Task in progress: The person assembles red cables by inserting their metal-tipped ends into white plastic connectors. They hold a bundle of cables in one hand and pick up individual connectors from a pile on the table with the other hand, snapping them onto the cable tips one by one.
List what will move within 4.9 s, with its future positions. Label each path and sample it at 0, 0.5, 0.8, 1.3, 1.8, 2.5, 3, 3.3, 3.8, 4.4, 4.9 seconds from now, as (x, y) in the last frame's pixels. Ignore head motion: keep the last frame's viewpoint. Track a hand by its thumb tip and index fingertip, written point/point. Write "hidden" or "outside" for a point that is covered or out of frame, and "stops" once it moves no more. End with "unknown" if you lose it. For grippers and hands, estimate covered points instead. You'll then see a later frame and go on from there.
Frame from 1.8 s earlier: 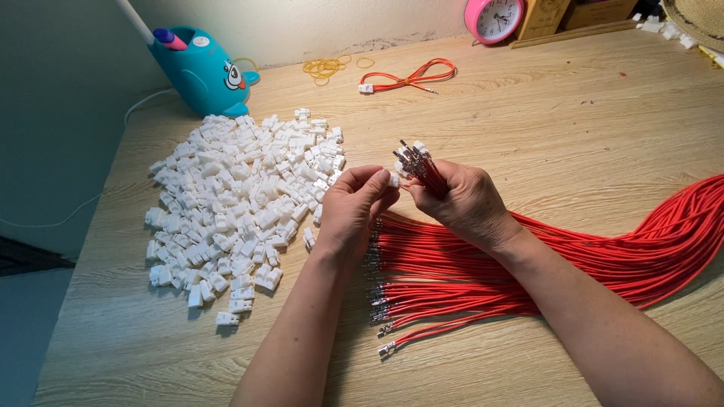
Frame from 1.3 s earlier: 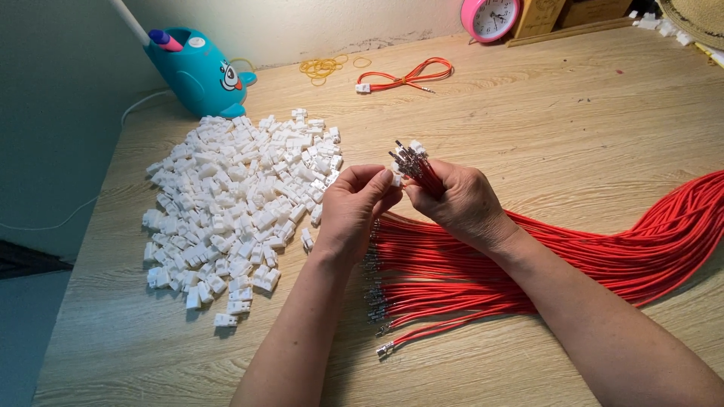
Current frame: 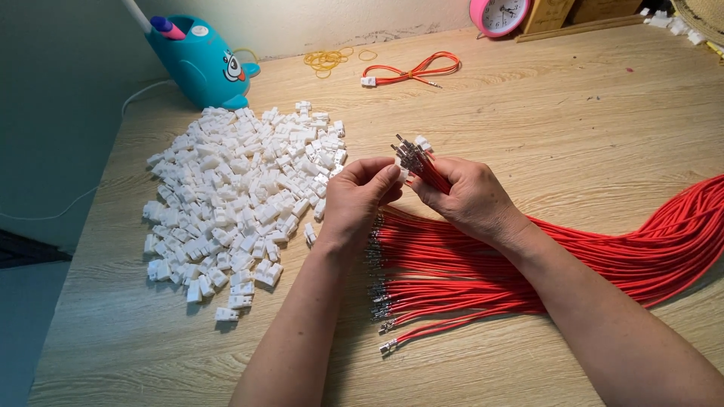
bundle of red cables with metal tips: (425, 167) (415, 178) (422, 163) (423, 160) (432, 156) (435, 158) (430, 163) (428, 162) (440, 157) (437, 160) (435, 163)
white plastic connector: hidden hidden hidden hidden hidden (390, 162) (395, 162) (399, 162) (394, 170) (400, 177) (406, 178)
left hand: (400, 167)/(395, 161) (394, 164)/(388, 156) (314, 151)/(317, 135) (347, 155)/(337, 155) (350, 153)/(344, 153) (395, 169)/(394, 153) (401, 167)/(403, 169) (395, 166)/(401, 171) (395, 176)/(397, 152) (394, 177)/(402, 163) (400, 178)/(403, 163)
right hand: (410, 182)/(425, 188) (401, 190)/(404, 189) (413, 175)/(425, 173) (416, 176)/(434, 179) (416, 174)/(419, 179) (418, 176)/(429, 182) (406, 173)/(420, 177) (414, 175)/(424, 180) (415, 175)/(429, 182) (420, 186)/(423, 185) (417, 185)/(422, 182)

